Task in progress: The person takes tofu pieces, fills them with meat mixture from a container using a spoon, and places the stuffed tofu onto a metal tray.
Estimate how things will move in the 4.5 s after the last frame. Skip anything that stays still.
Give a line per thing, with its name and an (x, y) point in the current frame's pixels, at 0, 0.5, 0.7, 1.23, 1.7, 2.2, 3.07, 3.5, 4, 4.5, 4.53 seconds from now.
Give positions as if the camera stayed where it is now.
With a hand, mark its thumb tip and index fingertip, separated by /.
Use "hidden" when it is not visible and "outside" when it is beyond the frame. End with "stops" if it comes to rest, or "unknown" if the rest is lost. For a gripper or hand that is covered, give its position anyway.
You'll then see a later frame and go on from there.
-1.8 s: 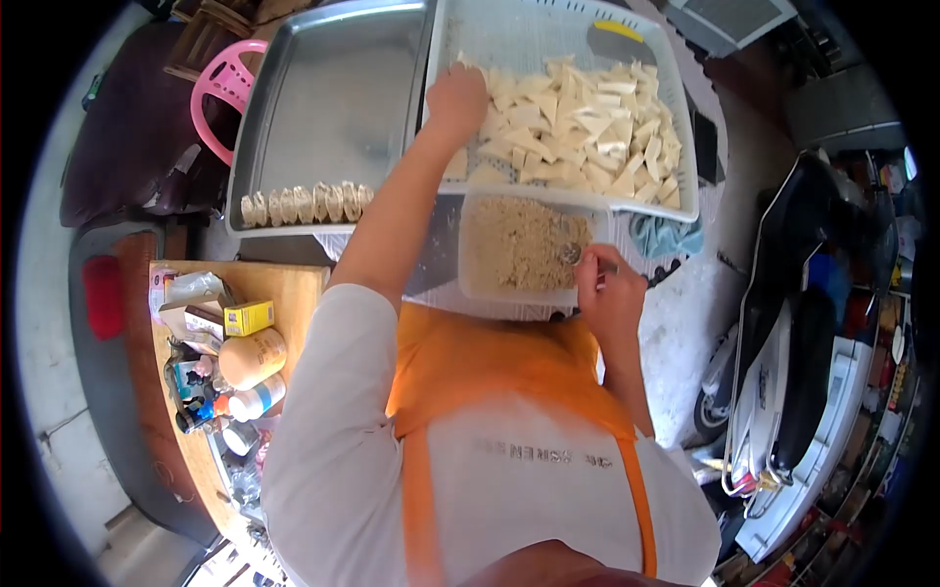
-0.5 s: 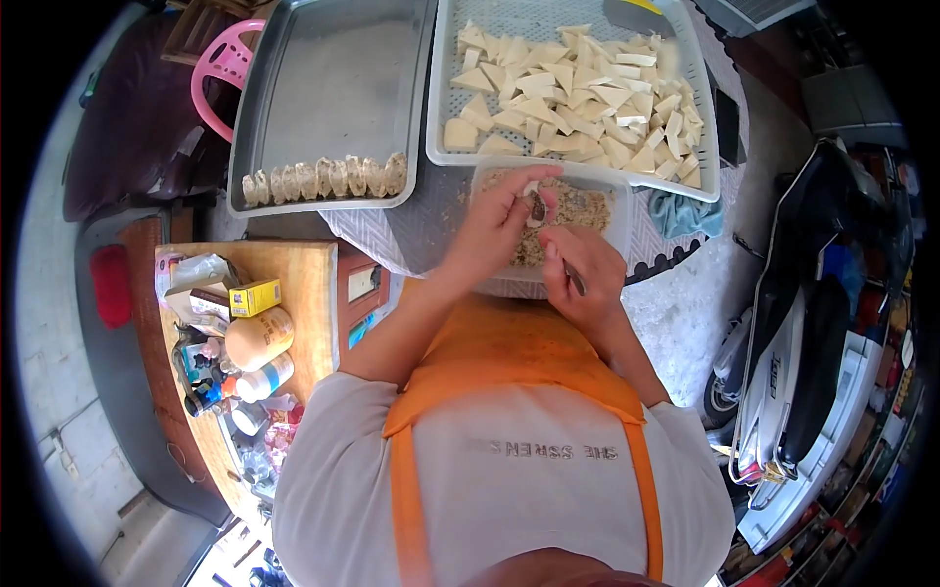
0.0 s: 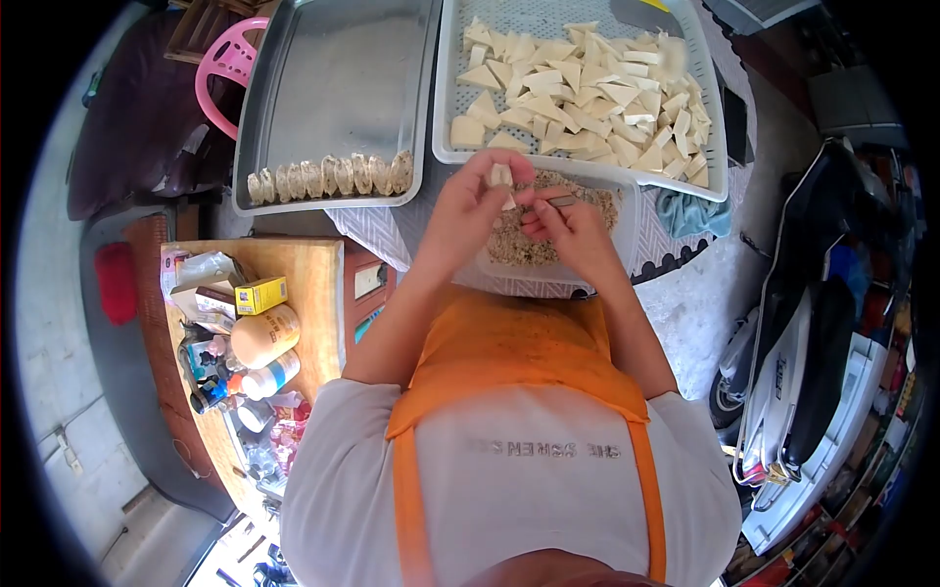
metal spoon: (549, 204) (623, 218) (599, 225) (649, 224) (642, 225) (581, 216) (617, 219) (603, 225) stops
triangular tofu piece: (502, 185) (545, 204) (551, 208) (543, 202) (540, 203) (529, 205) hidden hidden (536, 202) (539, 204) (541, 209)
left hand: (500, 189)/(521, 166) (540, 218)/(573, 188) (544, 217)/(571, 189) (550, 198)/(562, 185) (549, 196)/(561, 195) (506, 166)/(542, 181) (534, 183)/(545, 198) (545, 181)/(544, 227) (518, 155)/(560, 177) (525, 173)/(537, 207) (534, 170)/(545, 199)
right hand: (541, 204)/(531, 204) (630, 210)/(613, 207) (591, 221)/(589, 212) (655, 216)/(645, 222) (657, 218)/(643, 220) (586, 209)/(573, 215) (633, 212)/(617, 214) (607, 217)/(596, 222) (616, 218)/(605, 224) stops

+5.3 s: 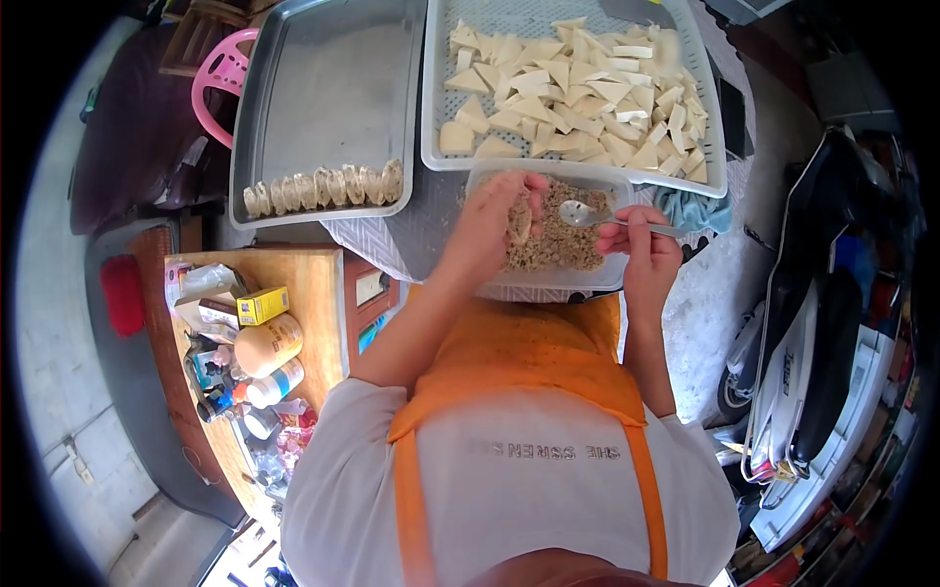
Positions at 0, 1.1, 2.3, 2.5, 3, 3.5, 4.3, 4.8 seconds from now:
metal spoon: (617, 222) (608, 223) (598, 225) (595, 225) stops
triangular tofu piece: (520, 219) hidden hidden (392, 129) (386, 149) (379, 131) (462, 135) hidden
left hand: (514, 169)/(539, 187) (509, 172)/(517, 207) (369, 91)/(383, 81) (390, 115)/(393, 99) (386, 125)/(397, 127) (372, 134)/(375, 114) (460, 103)/(478, 118) (490, 113)/(504, 156)
right hand: (637, 214)/(621, 213) (621, 215)/(607, 214) (604, 221)/(595, 219) (603, 218)/(593, 218) (594, 227)/(591, 223) stops

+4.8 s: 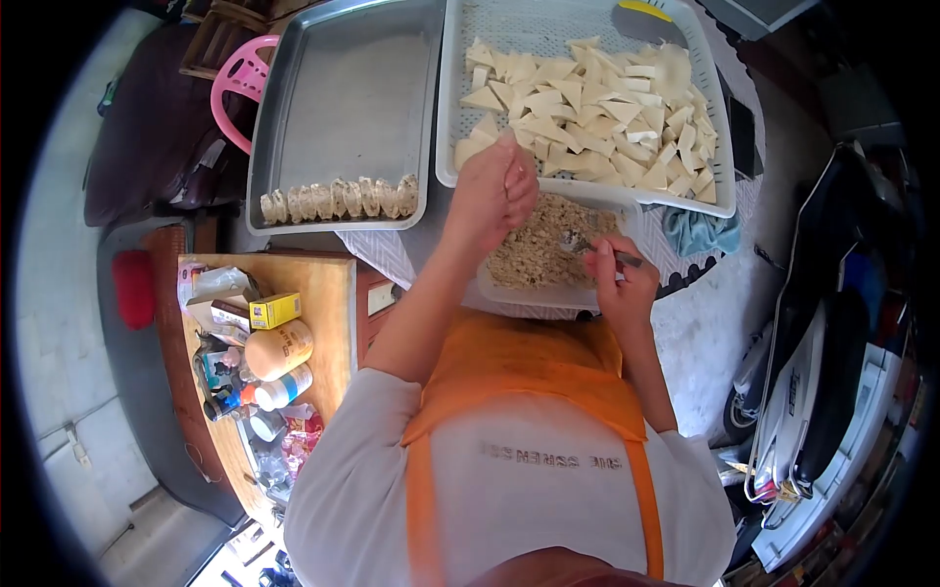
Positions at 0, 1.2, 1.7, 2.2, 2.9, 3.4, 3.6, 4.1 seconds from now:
metal spoon: (598, 249) (599, 221) (638, 218) (609, 241) stops
triangular tofu piece: hidden (544, 205) (539, 202) (471, 178) (407, 160) (407, 159) (406, 158) (400, 148)
left hand: (503, 133)/(516, 176) (525, 158)/(569, 187) (516, 155)/(560, 189) (450, 128)/(465, 155) (407, 143)/(411, 147) (407, 126)/(405, 135) (400, 130)/(402, 131) (387, 153)/(395, 140)
right hand: (600, 249)/(598, 246) (609, 214)/(595, 211) (663, 217)/(639, 214) (616, 235)/(606, 235) (607, 240)/(603, 238) stops

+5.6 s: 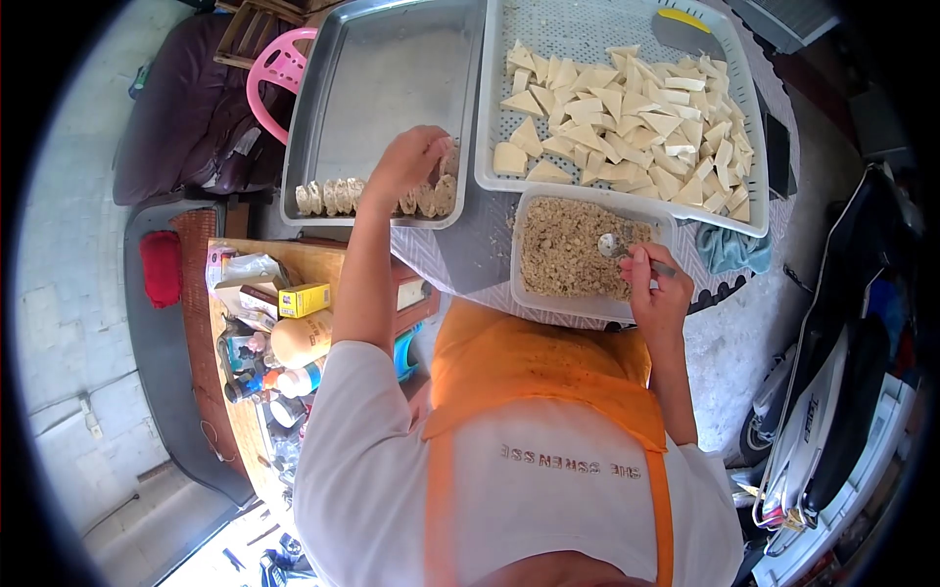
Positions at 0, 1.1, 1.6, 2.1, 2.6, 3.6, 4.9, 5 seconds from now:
metal spoon: (636, 258) (615, 265) (632, 245) (617, 289) (639, 259) (637, 272) (618, 251) (614, 257)
triangular tofu piece: (526, 136) (527, 134) (548, 211) (577, 227) (558, 228) (596, 236) (568, 241) (569, 238)
left hand: (446, 143)/(445, 142) (506, 126)/(514, 118) (550, 210)/(563, 175) (576, 229)/(601, 197) (550, 232)/(579, 204) (590, 255)/(617, 227) (559, 206)/(587, 217) (557, 203)/(587, 218)
right hand: (639, 252)/(633, 252) (615, 261)/(611, 257) (638, 239)/(632, 232) (617, 290)/(617, 281) (631, 266)/(626, 258) (624, 261)/(623, 256) (622, 247)/(612, 247) (626, 249)/(615, 249)

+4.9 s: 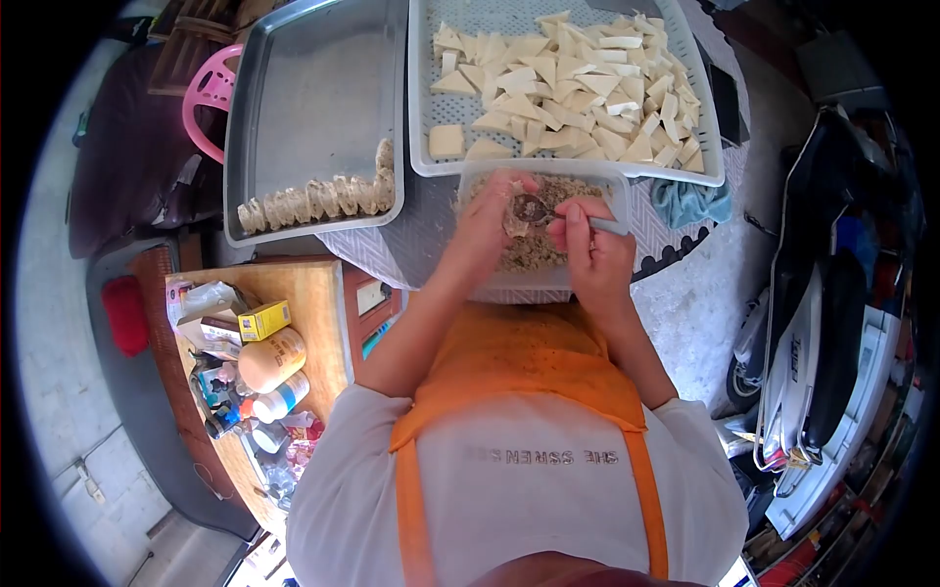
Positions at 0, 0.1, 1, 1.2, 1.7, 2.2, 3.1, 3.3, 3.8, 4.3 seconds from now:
metal spoon: (568, 217) (565, 224) (591, 214) (594, 208) (587, 217) stops
triangular tofu piece: (515, 216) (515, 212) (510, 220) (510, 218) (513, 216) (516, 214) (359, 150) (361, 161) stops
left hand: (501, 181)/(531, 188) (498, 177)/(532, 188) (515, 171)/(521, 215) (516, 168)/(526, 204) (510, 177)/(520, 205) (508, 161)/(537, 199) (363, 139)/(368, 133) (364, 136)/(373, 137) (381, 153)/(386, 150) (368, 113)/(374, 117)
right hand: (572, 212)/(562, 213) (577, 213)/(565, 215) (597, 206)/(588, 216) (599, 201)/(590, 212) (592, 208)/(586, 212) (589, 212)/(586, 216) stops

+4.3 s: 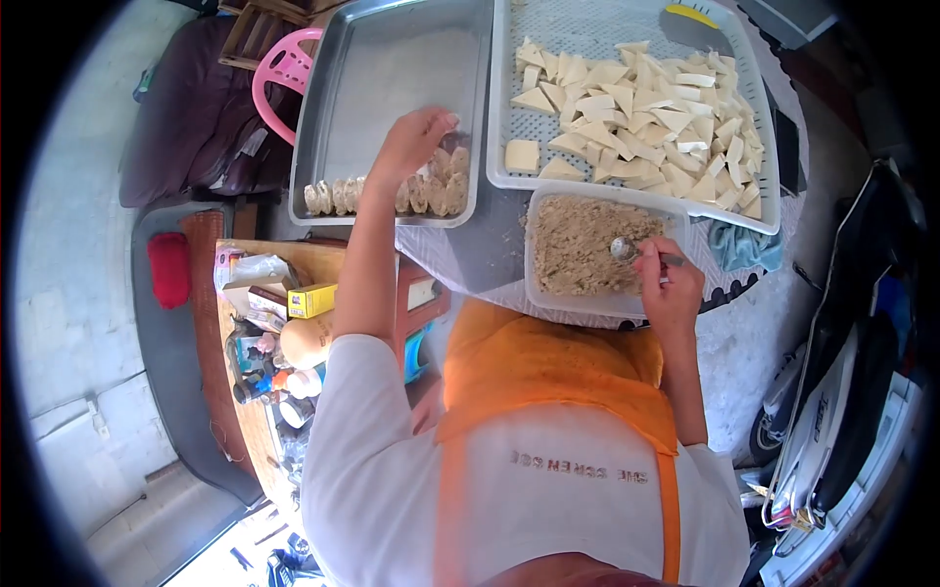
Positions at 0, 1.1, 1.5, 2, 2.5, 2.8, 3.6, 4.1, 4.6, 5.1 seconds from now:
metal spoon: (645, 254) (683, 282) (635, 283) (652, 230) (651, 251) (668, 259) (686, 266) (631, 250) (683, 242) (653, 244)
triangular tofu piece: (533, 100) (584, 212) (588, 215) (552, 210) (567, 220) (606, 239) (586, 228) (581, 232) (580, 237) (582, 241)
left hand: (449, 117)/(454, 121) (590, 212)/(607, 186) (588, 221)/(607, 188) (557, 216)/(573, 186) (564, 231)/(592, 203) (602, 244)/(631, 222) (598, 224)/(610, 222) (552, 182)/(604, 212) (576, 195)/(603, 225) (597, 210)/(589, 252)
right hand: (648, 247)/(645, 250) (688, 281)/(678, 271) (634, 284)/(636, 275) (658, 225)/(647, 226) (661, 240)/(640, 242) (666, 253)/(655, 248) (700, 252)/(681, 261) (633, 244)/(621, 244) (708, 239)/(684, 236) (666, 232)/(654, 238)

